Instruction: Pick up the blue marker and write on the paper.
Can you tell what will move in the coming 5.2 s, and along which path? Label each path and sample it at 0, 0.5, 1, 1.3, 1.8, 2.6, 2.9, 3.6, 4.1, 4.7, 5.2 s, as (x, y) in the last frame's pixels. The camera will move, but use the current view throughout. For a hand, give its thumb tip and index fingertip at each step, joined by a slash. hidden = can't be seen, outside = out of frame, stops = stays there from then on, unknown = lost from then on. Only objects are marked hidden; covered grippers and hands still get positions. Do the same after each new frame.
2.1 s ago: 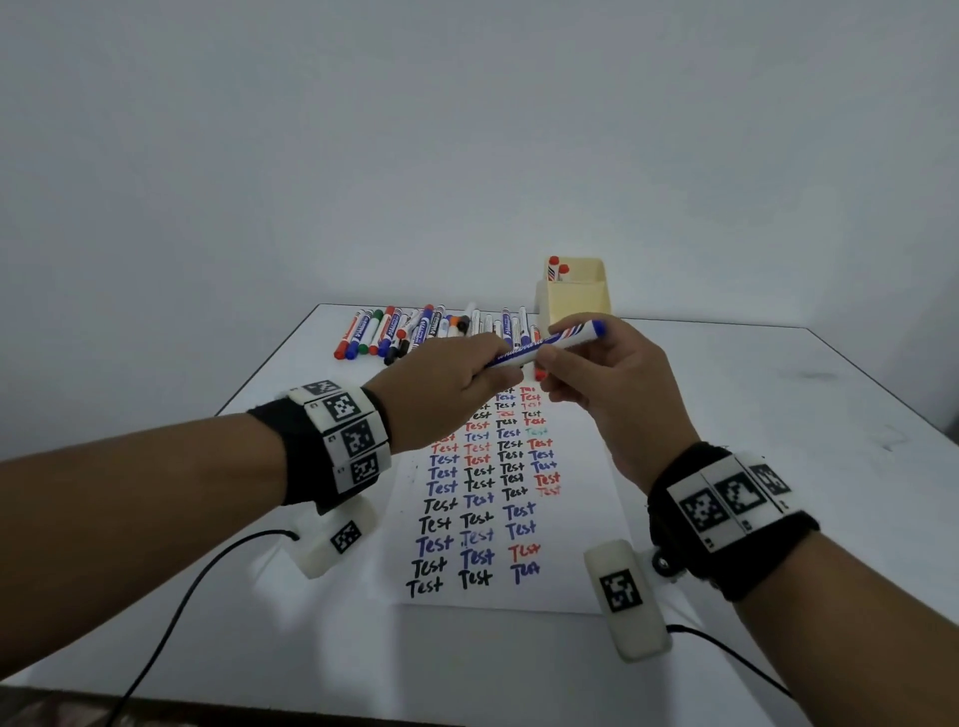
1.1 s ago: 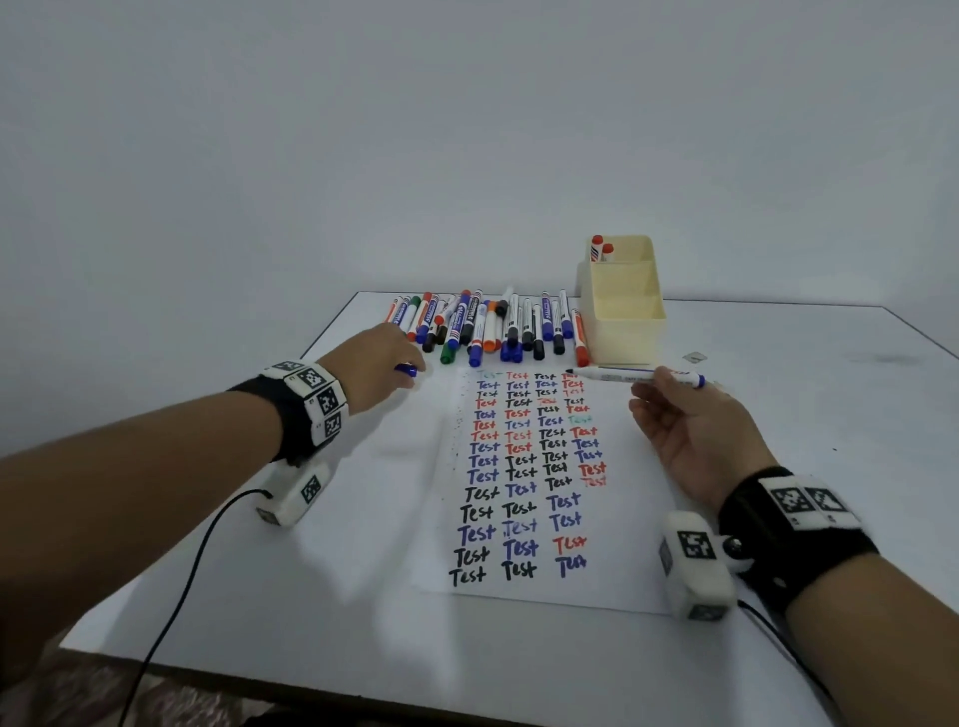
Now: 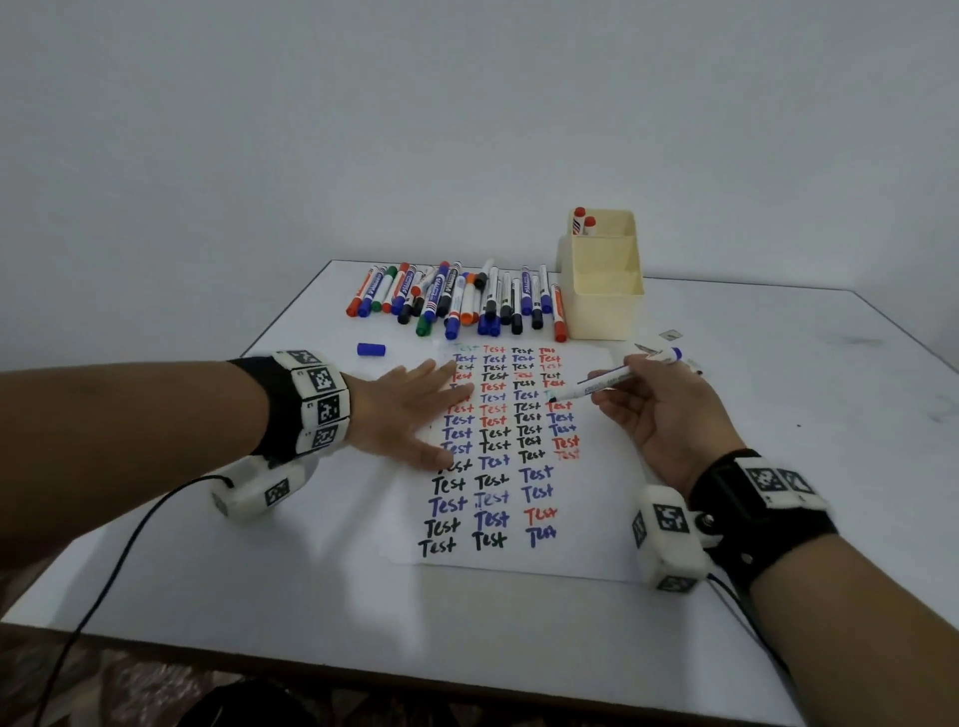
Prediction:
blue whiteboard marker: (614, 378) (638, 413) (631, 420) (630, 421) (634, 419) (641, 419) (643, 418) (646, 404) (638, 406) (616, 396) (613, 395)
blue marker cap: (370, 349) (370, 349) (370, 349) (370, 349) (370, 349) (370, 349) (370, 349) (370, 349) (372, 352) (508, 384) (521, 388)
left hand: (457, 465)/(468, 385) (456, 470)/(468, 387) (458, 470)/(460, 381) (457, 469)/(461, 382) (459, 470)/(460, 381) (455, 468)/(460, 381) (457, 470)/(461, 382) (456, 454)/(461, 378) (367, 356)/(372, 348) (495, 390)/(515, 376) (506, 395)/(527, 377)
right hand: (629, 357)/(617, 364) (606, 424)/(611, 419) (595, 433)/(605, 430) (594, 435)/(602, 431) (599, 436)/(611, 434) (605, 433)/(618, 433) (609, 433)/(622, 432) (616, 408)/(619, 405) (626, 404)/(616, 398) (627, 407)/(615, 388) (628, 404)/(615, 387)

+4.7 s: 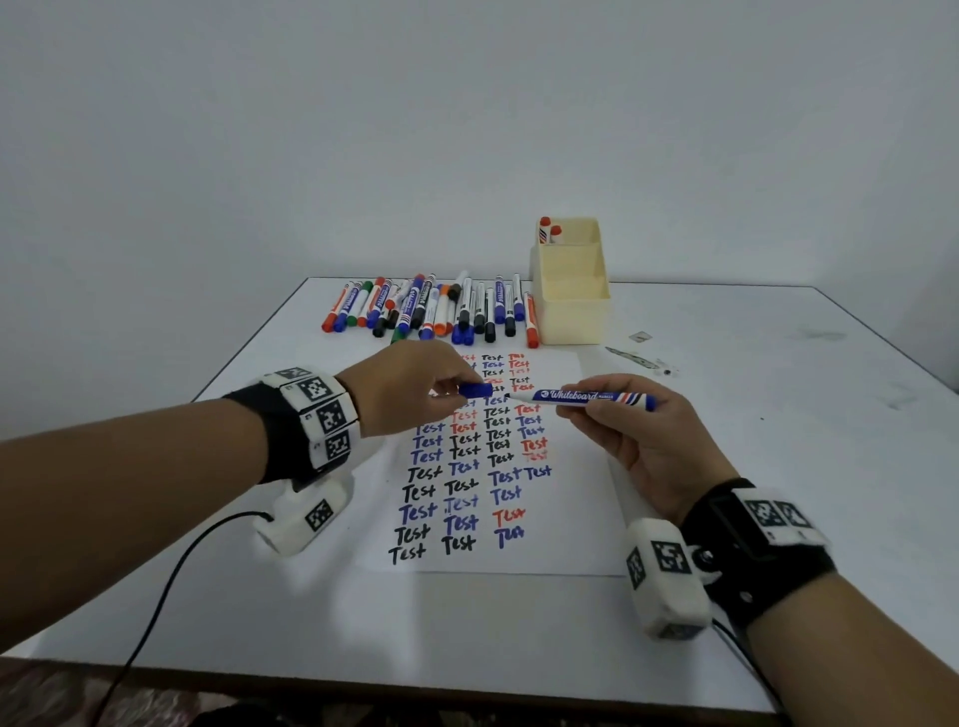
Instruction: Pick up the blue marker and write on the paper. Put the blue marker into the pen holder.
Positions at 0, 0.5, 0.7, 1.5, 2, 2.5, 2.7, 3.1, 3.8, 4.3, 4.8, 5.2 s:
blue whiteboard marker: (581, 397) (578, 396) (571, 398) (572, 403) (570, 396) (571, 299) (602, 198) (590, 171) (550, 228) hidden hidden hidden
blue marker cap: (475, 390) (487, 394) (499, 397) (505, 405) (506, 394) (510, 333) (551, 235) (568, 208) hidden hidden hidden hidden
left hand: (464, 397)/(484, 383) (475, 401)/(496, 383) (491, 401)/(510, 388) (499, 404)/(508, 399) (444, 438)/(439, 360) (421, 454)/(423, 376) (419, 457)/(423, 376) (419, 458)/(423, 377) (416, 459)/(424, 380) (417, 454)/(424, 378) (341, 340)/(333, 319) (340, 334)/(308, 326)
right hand: (591, 407)/(579, 389) (592, 404)/(580, 388) (586, 404)/(574, 390) (587, 406)/(571, 390) (590, 395)/(596, 389) (581, 285)/(586, 270) (606, 188)/(615, 178) (596, 158)/(607, 144) (559, 227)/(575, 195) (535, 360)/(528, 358) (570, 381)/(557, 374) (569, 375)/(556, 370)

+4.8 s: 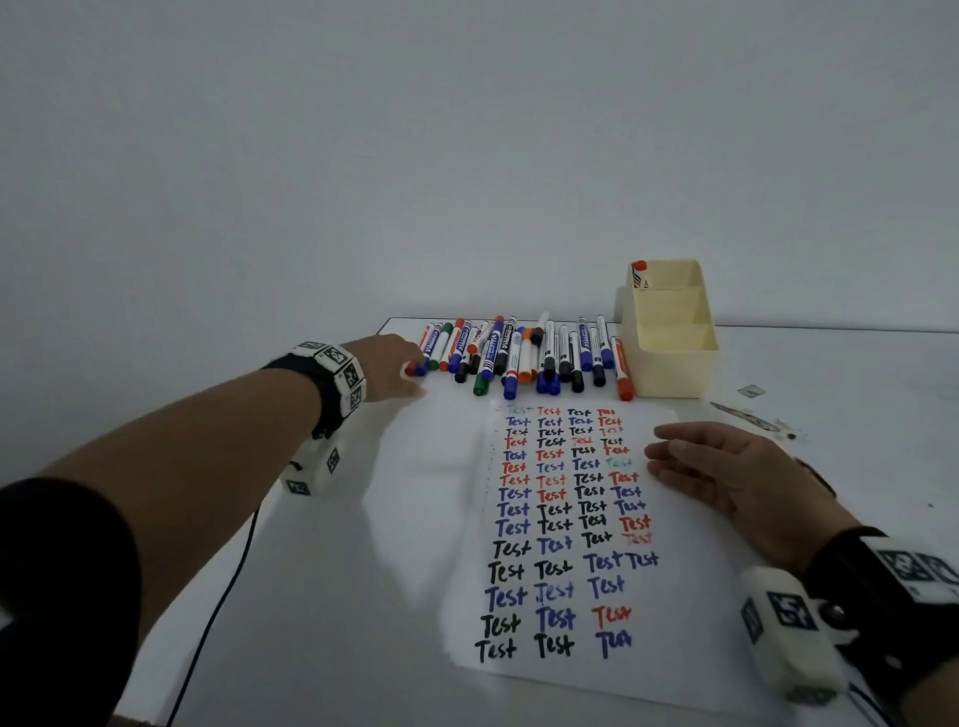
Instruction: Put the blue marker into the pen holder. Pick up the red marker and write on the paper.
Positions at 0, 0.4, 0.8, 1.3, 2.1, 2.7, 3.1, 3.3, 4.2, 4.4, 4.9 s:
red marker with white barrel: (421, 348) (411, 348) (405, 352) (445, 307) (696, 427) (694, 425) (692, 424) (691, 426) (721, 433) (728, 458) (723, 519)
red marker cap: (412, 367) (395, 365) (386, 367) (409, 320) (501, 374) (594, 429) (469, 411) (463, 413) (457, 420) stops
left hand: (425, 387)/(417, 365) (424, 380)/(392, 370) (391, 372)/(393, 373) (402, 320)/(415, 321) (661, 438)/(643, 447) (640, 438)/(622, 428) (473, 419)/(473, 411) (465, 420)/(466, 414) (519, 553)/(539, 456) (521, 553)/(538, 457) (526, 558)/(539, 458)
right hand: (678, 446)/(660, 436) (678, 440)/(660, 432) (680, 442)/(658, 435) (679, 437)/(662, 423) (706, 427)/(676, 423) (721, 417)/(678, 414) (710, 416)/(678, 413) (709, 416)/(677, 415) (728, 411)/(708, 428) (689, 474)/(703, 454) (666, 545)/(677, 544)

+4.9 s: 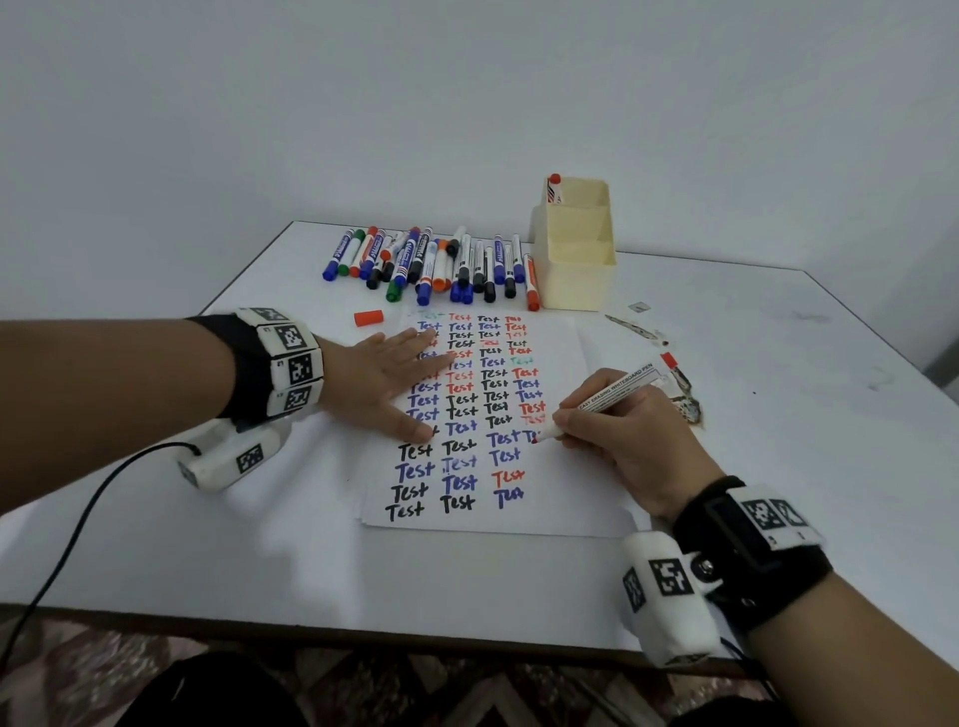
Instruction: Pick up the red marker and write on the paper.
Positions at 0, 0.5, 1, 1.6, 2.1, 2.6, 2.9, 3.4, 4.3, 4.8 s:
red marker with white barrel: (604, 399) (600, 405) (603, 403) (605, 406) (612, 402) (615, 398) (622, 383) (604, 322) (571, 341) (564, 339)
red marker cap: (369, 318) (369, 318) (369, 318) (369, 318) (369, 318) (369, 318) (369, 318) (369, 318) (387, 313) (476, 338)
left hand: (434, 438)/(451, 358) (436, 439)/(450, 356) (433, 439)/(449, 357) (435, 438)/(451, 358) (436, 439)/(451, 357) (434, 438)/(449, 356) (438, 439)/(451, 356) (432, 441)/(450, 355) (380, 317)/(375, 316) (469, 346)/(472, 337)
right hand: (556, 420)/(565, 415) (552, 428)/(563, 429) (556, 422)/(565, 424) (555, 428)/(568, 431) (562, 425)/(574, 428) (569, 422)/(579, 425) (572, 399)/(577, 396) (563, 319)/(563, 315) (564, 348)/(564, 334) (567, 341)/(564, 331)

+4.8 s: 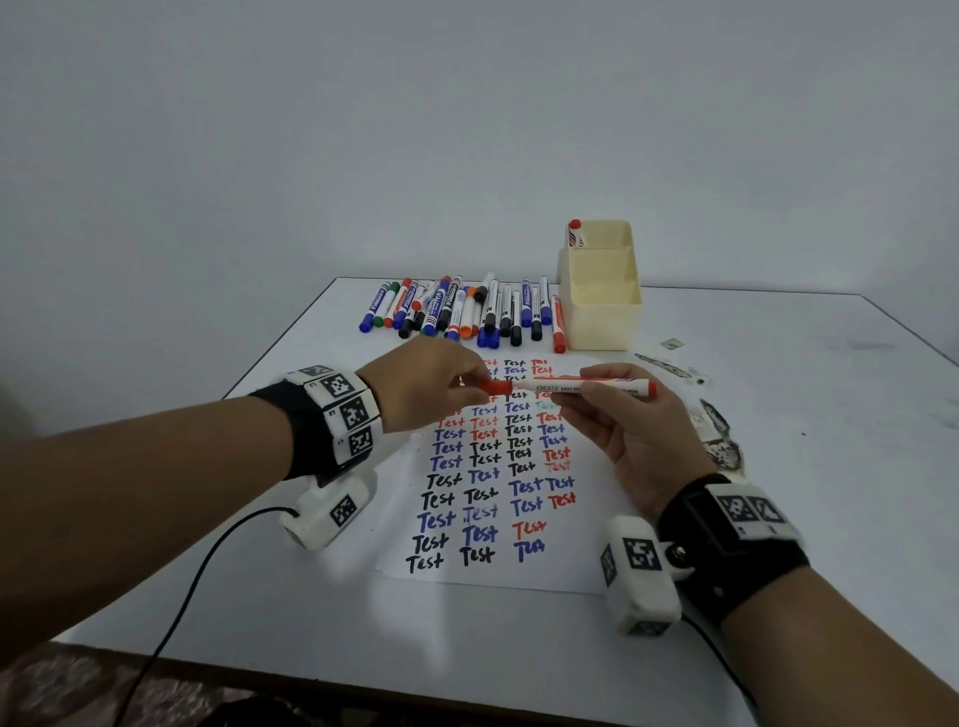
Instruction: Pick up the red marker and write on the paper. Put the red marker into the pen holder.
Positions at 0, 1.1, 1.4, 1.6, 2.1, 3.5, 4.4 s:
red marker with white barrel: (578, 387) (570, 394) (565, 399) (558, 390) (616, 177) (586, 233) (586, 233)
red marker cap: (494, 387) (504, 400) (501, 406) (494, 403) (583, 219) hidden hidden
left hand: (490, 393)/(494, 384) (504, 416)/(500, 395) (442, 463)/(451, 388) (441, 462)/(451, 388) (438, 462)/(445, 383) (436, 465)/(448, 385) (371, 336)/(357, 322)
right hand: (586, 386)/(583, 376) (575, 388)/(571, 383) (574, 393)/(567, 386) (571, 382)/(576, 368) (634, 159)/(643, 118) (512, 455)/(523, 395) (526, 492)/(529, 413)

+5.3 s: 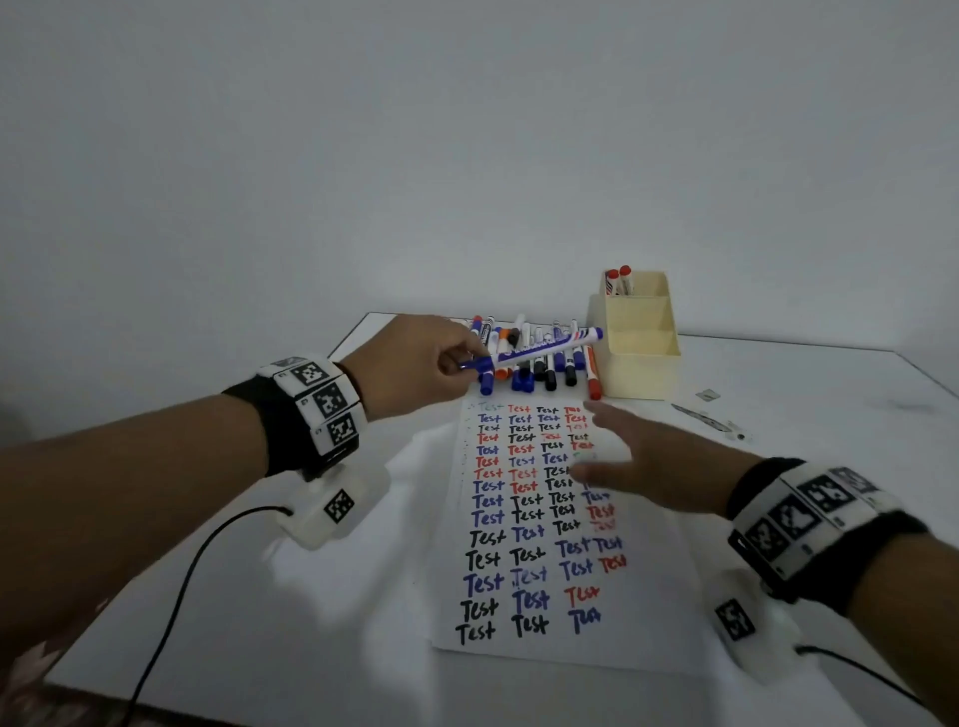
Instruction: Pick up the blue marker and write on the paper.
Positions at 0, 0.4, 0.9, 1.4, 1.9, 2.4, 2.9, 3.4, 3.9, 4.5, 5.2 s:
blue whiteboard marker: (532, 351) (612, 365) (615, 383) (666, 434) (659, 442) (659, 448) (688, 504) (683, 528) (681, 530) (691, 529) (703, 526)
blue marker cap: (477, 364) (547, 386) (535, 398) (440, 410) (430, 407) stops
left hand: (471, 375)/(485, 355) (572, 391)/(572, 389) (573, 402)/(570, 382) (446, 419)/(447, 412) (432, 413)/(434, 401) (509, 507)/(516, 433) (513, 555)/(519, 456) stops
right hand: (564, 470)/(579, 402) (633, 343)/(615, 358) (643, 362)/(619, 375) (685, 423)/(669, 431) (677, 424)/(657, 433) (682, 424)/(666, 435) (647, 511)/(652, 507) (636, 533)/(653, 534) (633, 537)/(647, 537) (642, 536)/(662, 537) (656, 530)/(674, 530)

